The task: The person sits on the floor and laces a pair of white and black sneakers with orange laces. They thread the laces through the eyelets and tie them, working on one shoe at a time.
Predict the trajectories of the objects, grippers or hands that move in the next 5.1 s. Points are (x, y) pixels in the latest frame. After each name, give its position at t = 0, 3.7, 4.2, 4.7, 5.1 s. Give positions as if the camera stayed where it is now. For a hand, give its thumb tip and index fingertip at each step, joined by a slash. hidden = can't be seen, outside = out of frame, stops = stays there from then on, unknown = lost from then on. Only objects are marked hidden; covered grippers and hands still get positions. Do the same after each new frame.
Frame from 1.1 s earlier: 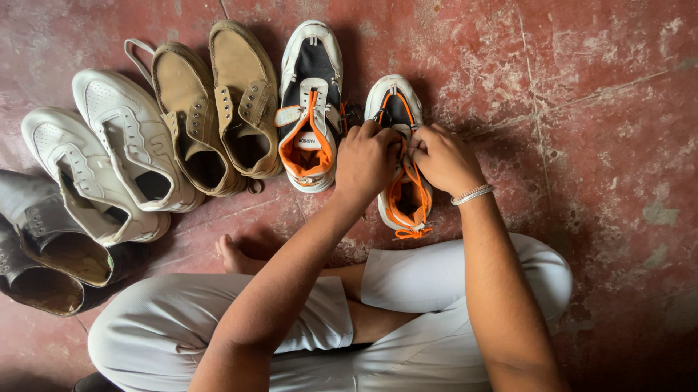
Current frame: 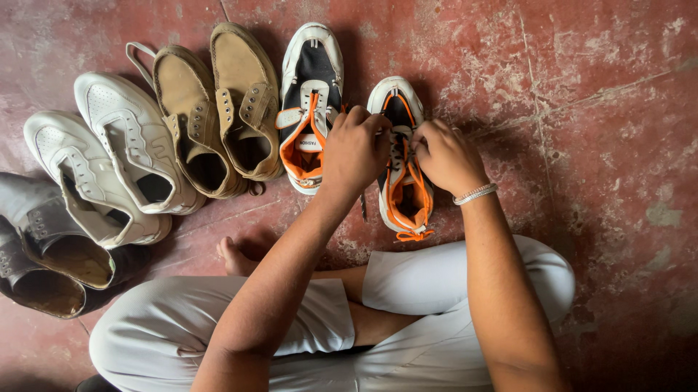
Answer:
white, black and orange sneaker: (400, 158) (413, 150) (416, 157) (414, 163) (416, 165)
dark speckled shoelace: (397, 150) hidden hidden hidden (520, 162)
left hand: (386, 136)/(386, 128) (417, 166)/(384, 152) (404, 166)/(384, 174) (393, 172)/(381, 183) (392, 174)/(381, 182)

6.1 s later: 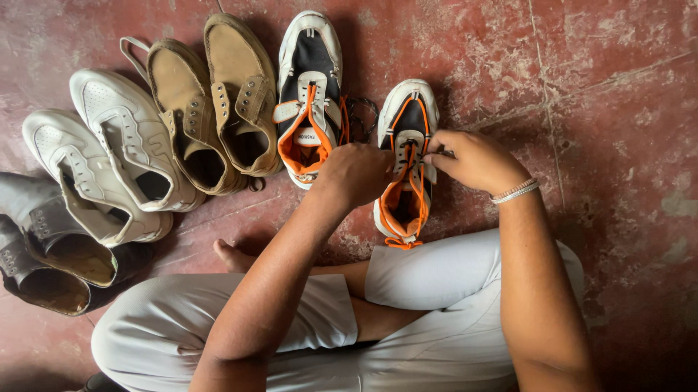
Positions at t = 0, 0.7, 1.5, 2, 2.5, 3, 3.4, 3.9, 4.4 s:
dark speckled shoelace: (420, 154) (420, 155) (405, 149) (402, 148) (399, 155) stops
left hand: (401, 176)/(381, 174) (382, 194)/(375, 185) (377, 150)/(378, 147) (402, 162)/(378, 155) (397, 178)/(374, 182) (387, 171)/(373, 173) (388, 174)/(370, 165) (396, 160)/(372, 169) (385, 155)/(374, 155)
right hand: (428, 161)/(431, 150) (424, 164)/(426, 154) (417, 154)/(408, 141) (421, 139)/(412, 133) (408, 159)/(409, 151) (405, 159)/(404, 152) (403, 163)/(399, 158) (409, 152)/(395, 154) (406, 158)/(392, 159)

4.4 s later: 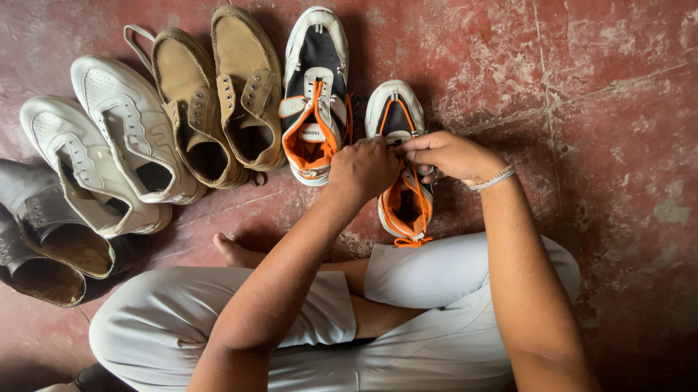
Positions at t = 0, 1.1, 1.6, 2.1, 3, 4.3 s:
white, black and orange sneaker: (401, 162) (401, 171) (400, 170) (400, 168) (399, 169) (379, 177)
dark speckled shoelace: (400, 156) (410, 165) (408, 164) (400, 163) (397, 162) (380, 174)
left hand: (391, 152)/(379, 152) (385, 160)/(404, 164) (387, 157)/(402, 157) (387, 153)/(400, 149) (389, 151)/(394, 149) (384, 144)/(387, 134)
right hand: (411, 157)/(396, 157) (431, 165)/(419, 155) (421, 164)/(415, 162) (409, 159)/(410, 153) (409, 160)/(407, 156) (382, 170)/(386, 165)

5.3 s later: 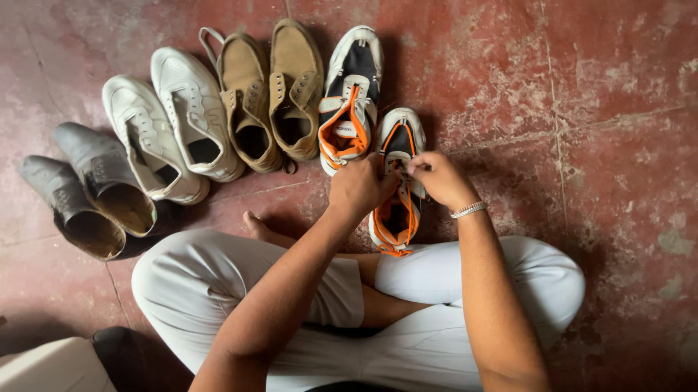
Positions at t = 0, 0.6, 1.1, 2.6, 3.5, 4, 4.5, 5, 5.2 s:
dark speckled shoelace: (402, 168) (489, 194) (508, 183) (396, 168) stops
left hand: (399, 172)/(376, 171) (402, 172)/(382, 172) (396, 170)/(384, 170) (388, 167)/(387, 168) (389, 173)/(390, 165) (387, 173)/(388, 164) stops
right hand: (409, 169)/(407, 169) (688, 201)/(691, 211) outside (398, 170)/(400, 169) (400, 171)/(403, 169) (398, 171)/(400, 169) (402, 167)/(403, 168) (401, 164)/(396, 165) (401, 163)/(395, 164)

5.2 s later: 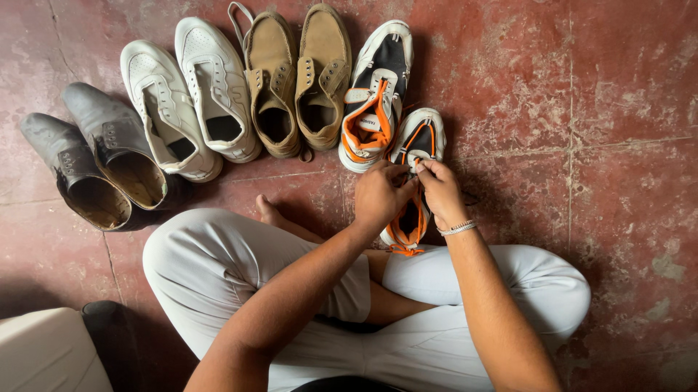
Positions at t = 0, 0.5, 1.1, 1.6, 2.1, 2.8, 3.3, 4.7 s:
dark speckled shoelace: (410, 170) (413, 168) (412, 166) (413, 168) (411, 165) (410, 167) (421, 164) (394, 152)
left hand: (415, 181)/(405, 169) (415, 181)/(406, 169) (413, 179)/(407, 164) (412, 177)/(408, 166) (409, 174)/(407, 168) (411, 169)/(409, 171) (416, 161)/(412, 158) (274, 81)/(287, 91)
right hand: (418, 166)/(411, 167) (420, 168)/(414, 168) (422, 169)/(415, 168) (424, 171)/(417, 168) (419, 168)/(414, 166) (417, 168)/(411, 169) (435, 168)/(431, 158) (431, 161)/(447, 161)

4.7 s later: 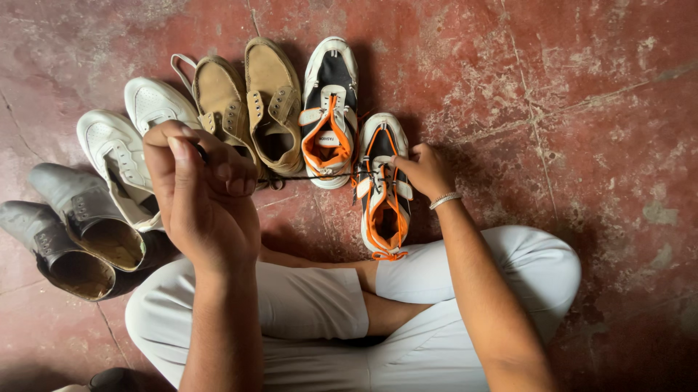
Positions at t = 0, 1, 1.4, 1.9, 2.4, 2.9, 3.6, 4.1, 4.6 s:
white, black and orange sneaker: (385, 185) (404, 153) (404, 153) (404, 153) (404, 153) (393, 158) (398, 155) stops
dark speckled shoelace: (322, 176) (346, 151) (431, 154) (437, 149) (395, 154) (384, 153) (390, 149) (395, 151) (396, 146)
left hand: (177, 142)/(194, 147) (221, 131)/(231, 136) (346, 174)/(311, 155) (322, 165)/(303, 188) (364, 223)/(321, 235) (403, 196)/(369, 171) (401, 191)/(374, 156) (401, 188)/(374, 172) (369, 154)/(373, 132)
right hand: (394, 159)/(412, 155) (433, 155)/(426, 161) (525, 159)/(502, 165) (553, 122)/(534, 127) (496, 118)/(494, 115) (400, 150)/(395, 139) (407, 147)/(405, 128) (418, 162)/(406, 140) (413, 175)/(405, 141)

